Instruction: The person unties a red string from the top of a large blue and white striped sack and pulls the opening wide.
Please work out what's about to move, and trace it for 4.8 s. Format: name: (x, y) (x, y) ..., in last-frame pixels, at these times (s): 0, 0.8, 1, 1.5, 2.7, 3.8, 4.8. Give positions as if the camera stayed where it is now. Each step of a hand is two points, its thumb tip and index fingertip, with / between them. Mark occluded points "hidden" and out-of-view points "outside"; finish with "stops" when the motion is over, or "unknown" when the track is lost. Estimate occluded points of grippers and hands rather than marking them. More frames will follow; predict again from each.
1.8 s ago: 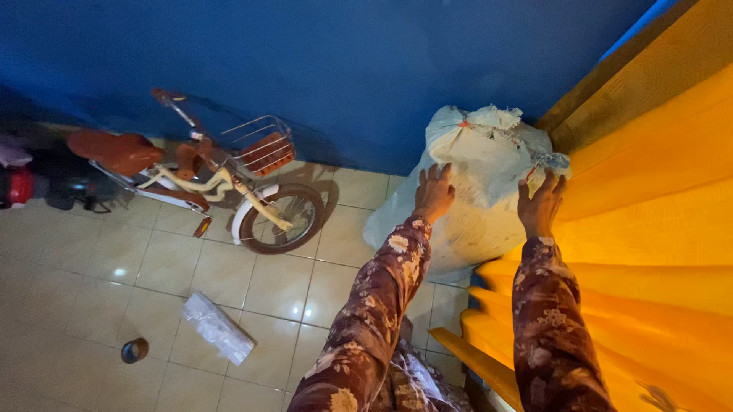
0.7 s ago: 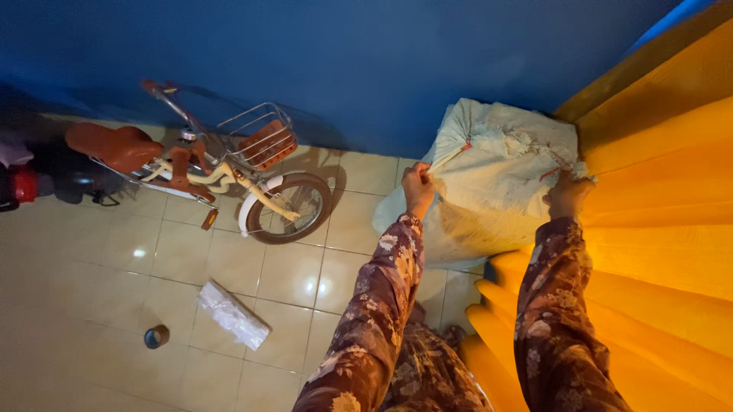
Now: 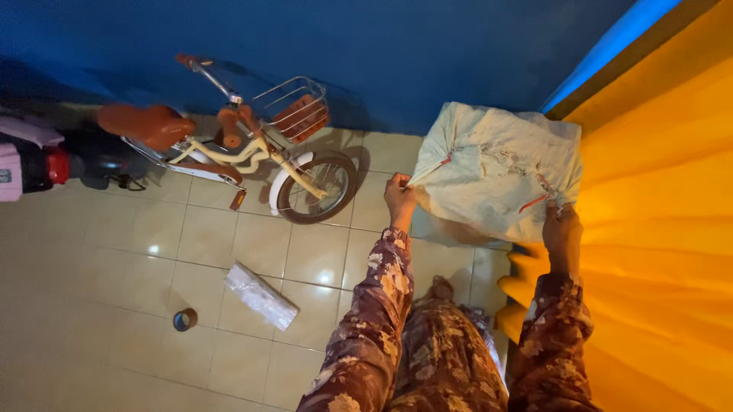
large woven sack with blue stripes: (495, 177) (426, 217) (422, 232) (418, 260) (445, 286) (441, 318) (460, 319)
red string: (534, 203) (477, 258) (464, 287) (454, 349) (388, 373) (378, 358) (395, 334)
left hand: (410, 183)/(408, 177) (374, 216)/(357, 217) (369, 250)/(349, 255) (381, 341)/(371, 327) (335, 327)/(333, 322) (361, 332)/(361, 320) (345, 371)/(353, 351)
right hand: (551, 200)/(557, 207) (490, 245)/(486, 255) (474, 272)/(476, 280) (461, 328)/(464, 335) (395, 356)/(400, 341) (394, 342)/(390, 332) (411, 339)/(398, 333)

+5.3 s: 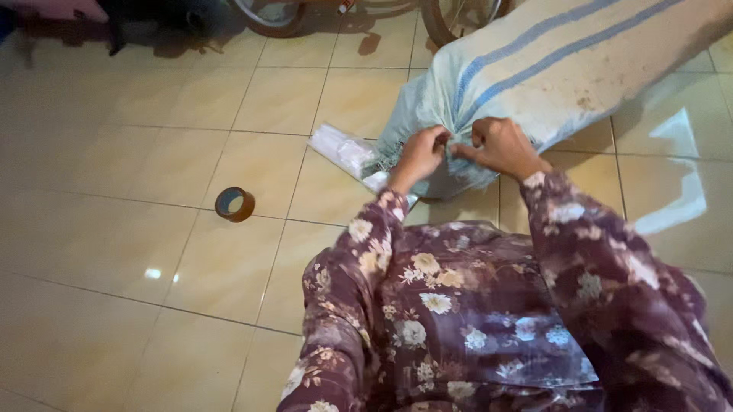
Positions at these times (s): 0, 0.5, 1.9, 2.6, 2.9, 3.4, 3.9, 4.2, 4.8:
large woven sack with blue stripes: (544, 78) (525, 81) (521, 89) stops
red string: (460, 158) (456, 169) (446, 165) (451, 158) (448, 155) (450, 175) (450, 174) (449, 176) (450, 169)
left hand: (445, 153)/(450, 142) (442, 157)/(447, 139) (439, 146)/(437, 146) (451, 167)/(446, 160) (442, 149)/(441, 148) (450, 163)/(448, 156) (447, 167)/(448, 157) (449, 168)/(448, 159) (449, 162)/(448, 153)
right hand: (459, 154)/(480, 147) (484, 155)/(470, 150) (484, 161)/(470, 165) (463, 167)/(468, 155) (468, 172)/(467, 162) (468, 172)/(469, 162) (461, 172)/(466, 167) (463, 175)/(467, 167) (465, 170)/(467, 160)

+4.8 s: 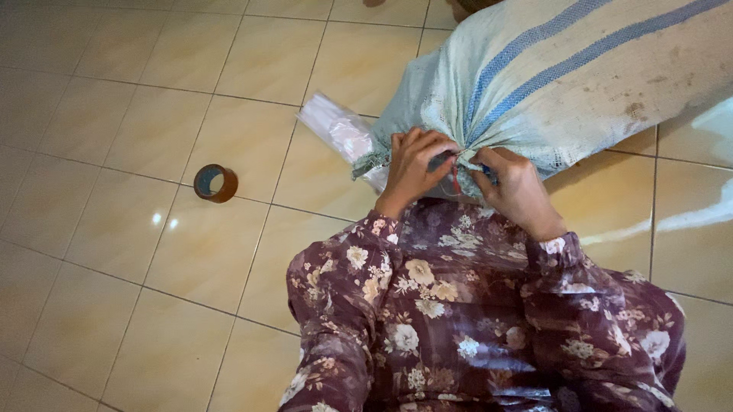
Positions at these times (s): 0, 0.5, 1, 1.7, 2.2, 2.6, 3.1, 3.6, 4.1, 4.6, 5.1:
red string: (456, 169) (457, 155) (458, 153) (464, 153) (465, 168) (461, 168) (464, 172) (463, 158) (445, 122) (454, 133) (476, 127)
left hand: (455, 160)/(455, 150) (450, 158)/(450, 149) (453, 152)/(448, 146) (457, 154)/(454, 147) (456, 146)/(451, 144) (447, 157)/(446, 145) (449, 161)/(450, 147) (456, 160)/(462, 148) (447, 137)/(443, 130) (451, 142)/(450, 131) (460, 149)/(456, 140)
right hand: (474, 173)/(477, 162) (472, 171)/(468, 159) (465, 159)/(467, 152) (471, 161)/(473, 150) (477, 147)/(470, 143) (464, 161)/(462, 146) (464, 159)/(463, 151) (480, 154)/(475, 146) (470, 155)/(468, 145) (469, 150)/(470, 145) (481, 136)/(480, 131)

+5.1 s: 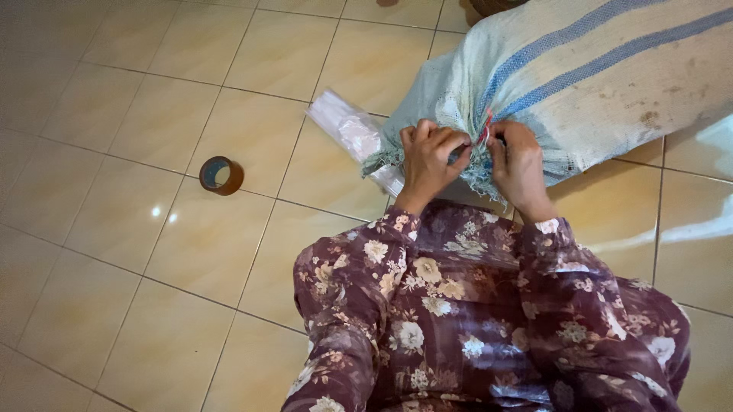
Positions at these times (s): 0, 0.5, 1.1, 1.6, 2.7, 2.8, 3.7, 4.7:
red string: (487, 128) (490, 163) (472, 154) (473, 152) (468, 150) (468, 150) (472, 153) (468, 158)
left hand: (470, 150)/(466, 141) (465, 152)/(465, 143) (463, 151)/(452, 139) (467, 149)/(467, 142) (463, 146)/(461, 141) (458, 138)/(453, 132) (468, 157)/(463, 150) (463, 156)/(455, 152)
right hand: (492, 137)/(491, 132) (500, 142)/(497, 140) (476, 163)/(478, 157) (477, 162)/(476, 158) (478, 143)/(483, 140) (474, 147)/(481, 140) (474, 153)/(479, 143) (481, 157)/(482, 149)

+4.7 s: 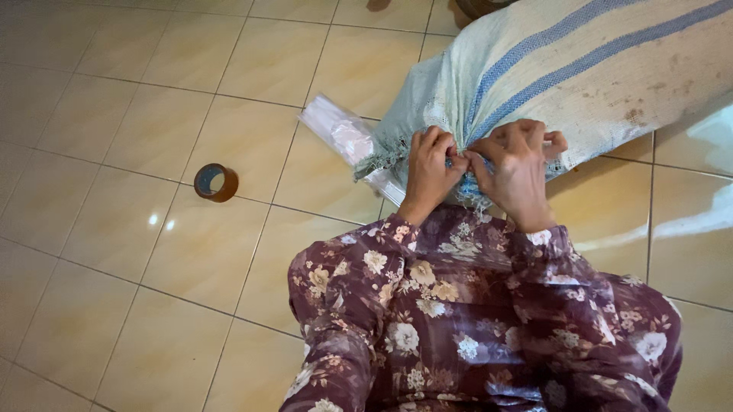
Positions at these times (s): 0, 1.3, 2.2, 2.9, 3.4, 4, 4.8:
red string: (462, 158) (471, 172) (477, 166) (471, 157) (461, 178) (465, 168) (500, 132)
left hand: (457, 156)/(449, 152) (461, 161)/(454, 151) (458, 158)/(449, 149) (458, 157)/(454, 138) (458, 151)/(453, 144) (467, 147)/(464, 137) (479, 151)/(475, 137)
right hand: (474, 156)/(475, 148) (483, 157)/(476, 146) (475, 151)/(473, 136) (480, 151)/(480, 140) (466, 152)/(475, 149) (458, 186)/(471, 160) (501, 140)/(508, 122)

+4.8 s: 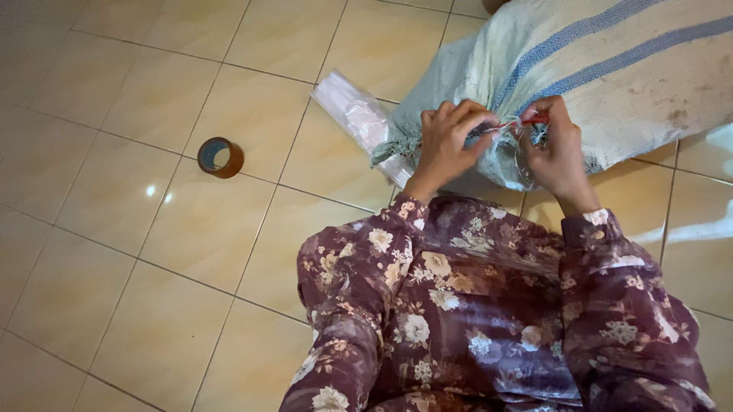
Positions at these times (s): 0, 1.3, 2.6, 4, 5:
red string: (521, 121) (498, 134) (499, 151) (486, 162) (488, 164)
left hand: (497, 140)/(494, 125) (484, 144)/(483, 130) (479, 144)/(477, 143) (474, 152)/(475, 140) (458, 152)/(461, 142)
right hand: (520, 130)/(530, 111) (515, 149)/(504, 124) (510, 150)/(503, 138) (499, 172)/(493, 156) (511, 172)/(489, 140)

